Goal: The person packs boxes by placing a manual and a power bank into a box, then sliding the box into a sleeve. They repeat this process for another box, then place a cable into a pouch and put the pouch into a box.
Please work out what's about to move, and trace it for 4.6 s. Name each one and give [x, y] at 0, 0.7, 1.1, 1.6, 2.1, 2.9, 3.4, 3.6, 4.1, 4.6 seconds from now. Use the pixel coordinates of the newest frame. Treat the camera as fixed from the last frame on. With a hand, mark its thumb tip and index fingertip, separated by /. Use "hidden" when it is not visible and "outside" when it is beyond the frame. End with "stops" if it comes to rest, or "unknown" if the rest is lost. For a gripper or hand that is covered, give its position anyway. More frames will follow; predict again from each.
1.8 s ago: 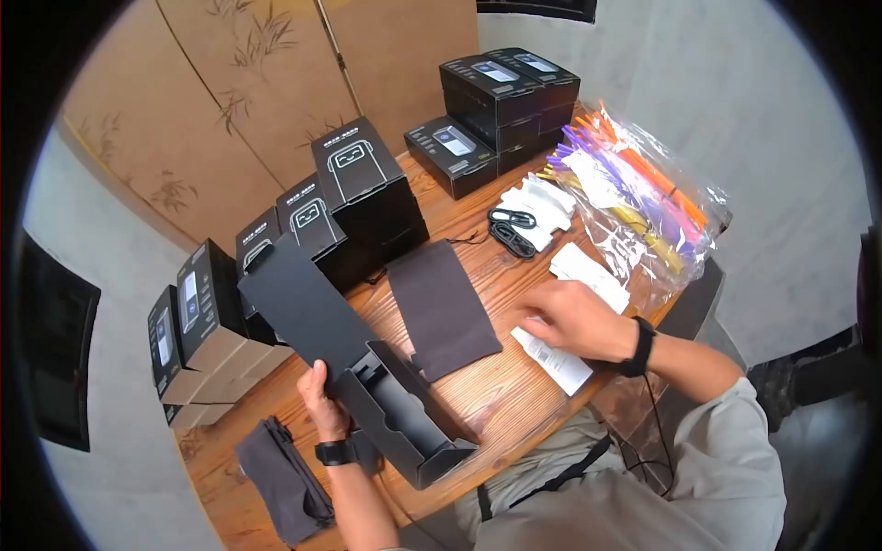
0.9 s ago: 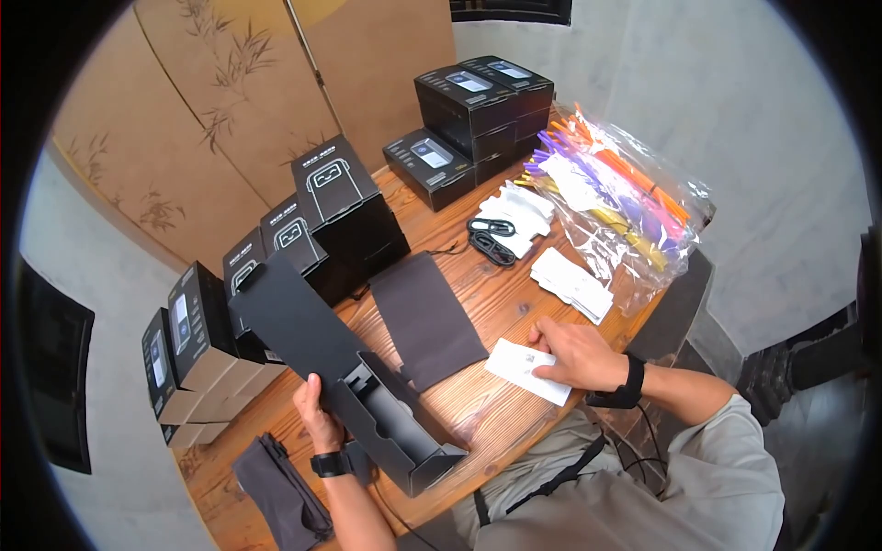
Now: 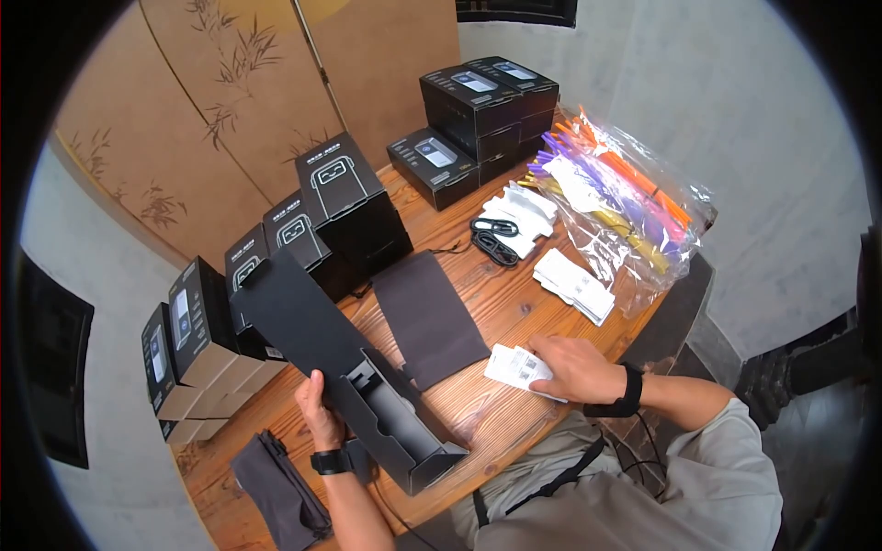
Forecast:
stack of white paper manuals: [524, 371] [533, 364] [542, 332] [569, 288] [568, 298] [565, 285] [561, 293] [561, 290] stops
stack of white paper manuals: [573, 287] [573, 287] [573, 287] [573, 287] [556, 274] [555, 283] [556, 288] [558, 286] hidden hidden
right hand: [535, 385]/[537, 358] [541, 377]/[542, 344] [554, 341]/[555, 319] [581, 290]/[588, 265] [572, 296]/[583, 274] [585, 297]/[584, 276] [574, 317]/[573, 300] [575, 313]/[577, 301] [574, 298]/[579, 270] [573, 299]/[580, 270]

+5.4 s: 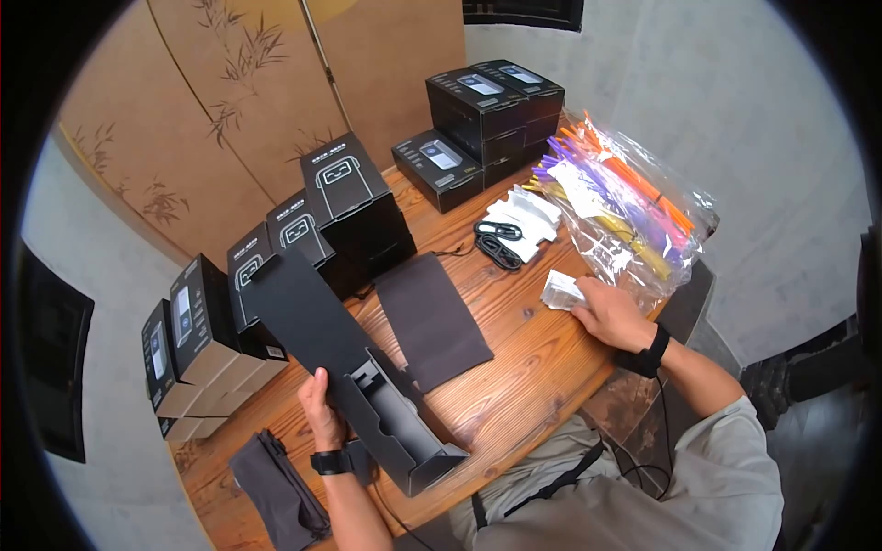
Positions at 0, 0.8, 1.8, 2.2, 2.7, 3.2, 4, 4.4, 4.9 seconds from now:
stack of white paper manuals: [565, 292] [577, 298] [568, 301] [572, 295] [593, 301] stops
left hand: [317, 370]/[336, 373] [318, 369]/[337, 372] [318, 368]/[337, 373] [318, 368]/[337, 373] [318, 368]/[337, 371] [318, 368]/[338, 372] [325, 369]/[341, 373] [341, 374]/[345, 371] [336, 374]/[342, 372]
right hand: [578, 311]/[580, 293] [574, 311]/[584, 277] [575, 318]/[579, 287] [581, 310]/[582, 290] [588, 308]/[590, 286] [591, 307]/[585, 284] [532, 360]/[516, 324] [452, 375]/[436, 343] [410, 420]/[380, 368]

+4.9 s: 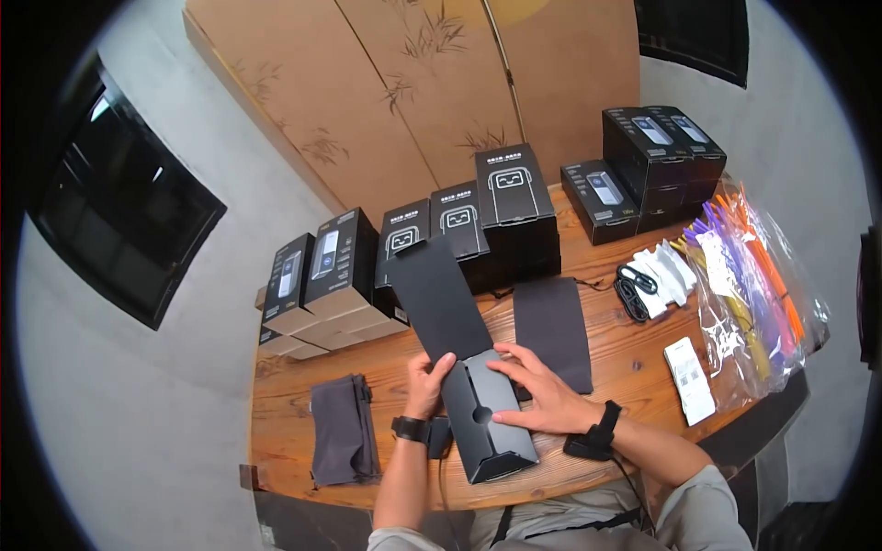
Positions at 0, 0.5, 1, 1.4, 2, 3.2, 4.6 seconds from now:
black cardboard box with hinged lid: [485, 408] [486, 411] [491, 411] [491, 408] [482, 400] [484, 401] [473, 394]
left hand: [451, 355]/[457, 355] [446, 368]/[447, 364] [452, 373]/[452, 368] [452, 372]/[451, 365] [432, 366]/[430, 359] [430, 384]/[446, 357] [424, 376]/[423, 345]
right hand: [498, 419]/[493, 365] [515, 407]/[508, 368] [512, 402]/[504, 369] [510, 403]/[502, 370] [510, 402]/[501, 369] [520, 443]/[500, 376] [516, 441]/[511, 436]

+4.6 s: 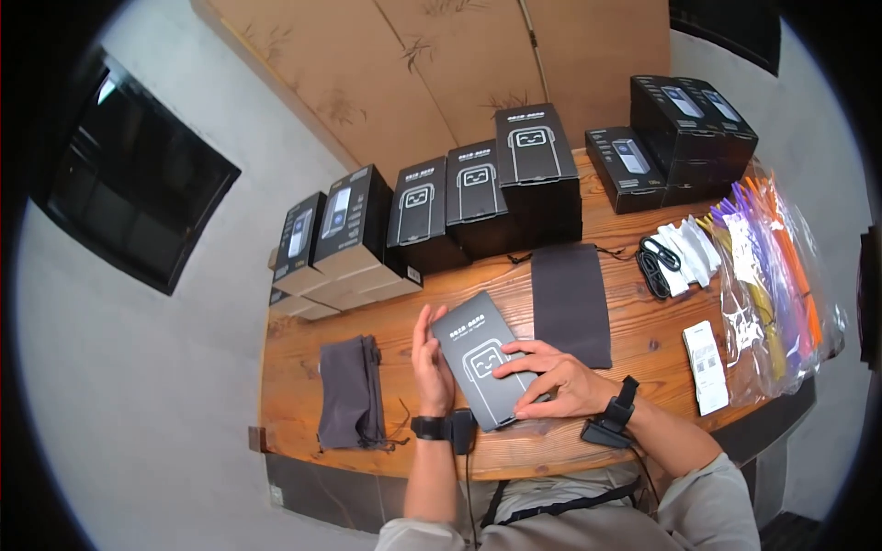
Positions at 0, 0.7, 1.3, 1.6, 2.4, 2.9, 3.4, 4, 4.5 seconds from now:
black cardboard box with hinged lid: [484, 361] [481, 364] [421, 228] [443, 176] [466, 174] stops
dark gray drawstring pouch: [571, 304] [571, 304] [571, 304] [571, 304] [563, 303] [533, 342] [530, 353] [515, 323] [516, 311]
left hand: [434, 340]/[435, 308] [492, 415]/[453, 377] [384, 281]/[374, 241] [397, 192]/[408, 184] [421, 179]/[419, 170] [454, 293]/[457, 281] [488, 322]/[482, 297] [444, 299]/[441, 284] [445, 299]/[440, 285]
right hand: [524, 415]/[519, 409] [529, 409]/[509, 376] [562, 339]/[569, 318] [549, 357]/[562, 316] [550, 355]/[559, 317] [548, 350]/[547, 328] [542, 361]/[539, 330] [550, 337]/[552, 292] [574, 295]/[564, 289]

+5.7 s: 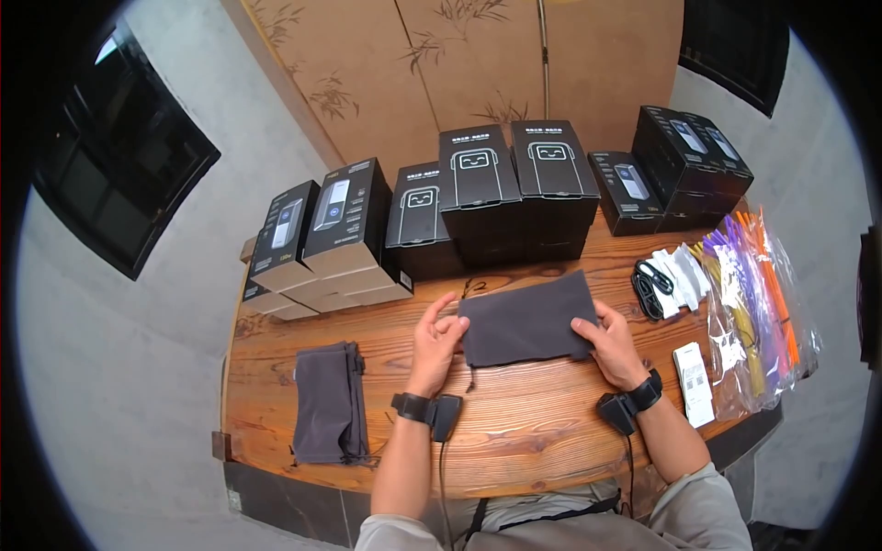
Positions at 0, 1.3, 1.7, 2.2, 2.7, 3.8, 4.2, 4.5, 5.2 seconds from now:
dark gray drawstring pouch: [529, 321] [520, 319] [524, 320] [545, 307] [548, 307] [541, 381] stops
coiled black cable: hidden hidden hidden hidden hidden [497, 346] [526, 361] [533, 343] [616, 293]
left hand: [466, 318]/[456, 294] [473, 325]/[465, 304] [484, 342]/[483, 327] [502, 359]/[501, 333] [494, 357]/[499, 348] [475, 340]/[476, 331] [503, 350]/[503, 339] [504, 349]/[505, 328] [516, 355]/[511, 315]
right hand: [576, 317]/[569, 306] [560, 354]/[556, 300] [551, 355]/[551, 325] [587, 319]/[561, 304] [596, 308]/[561, 299] [554, 367]/[531, 348] [553, 366]/[540, 352] [561, 343]/[556, 340] [634, 309]/[643, 304]

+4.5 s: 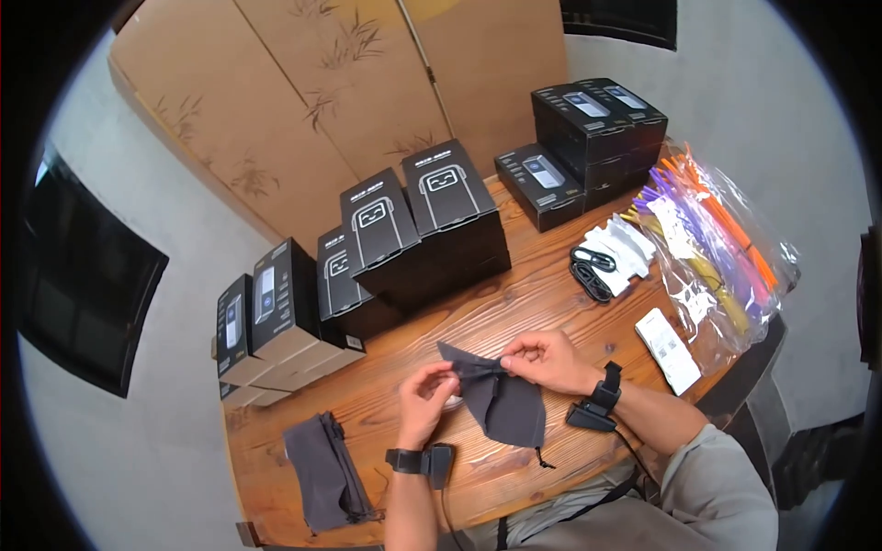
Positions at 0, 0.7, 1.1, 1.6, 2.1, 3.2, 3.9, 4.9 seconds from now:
dark gray drawstring pouch: [502, 401] [502, 401] [502, 401] [502, 401] [496, 401] [454, 378] [320, 464] [326, 478]
coiled black cable: [481, 369] [554, 290] [552, 287] [564, 288] [576, 289] stops
small white item in clear wrapper: hidden hidden hidden hidden hidden [508, 385] [465, 391] [480, 385]
left hand: [456, 382]/[451, 363] [468, 385]/[453, 348] [471, 390]/[466, 361] [482, 402]/[460, 352] [488, 407]/[469, 357] [410, 361]/[423, 352] [262, 456]/[281, 439] [301, 494]/[269, 461]
right hand: [505, 362]/[501, 360] [577, 300]/[585, 292] [565, 307]/[564, 285] [546, 309]/[545, 293] [508, 399]/[492, 365] [506, 397]/[497, 382] [507, 393]/[493, 384] [512, 386]/[499, 380]

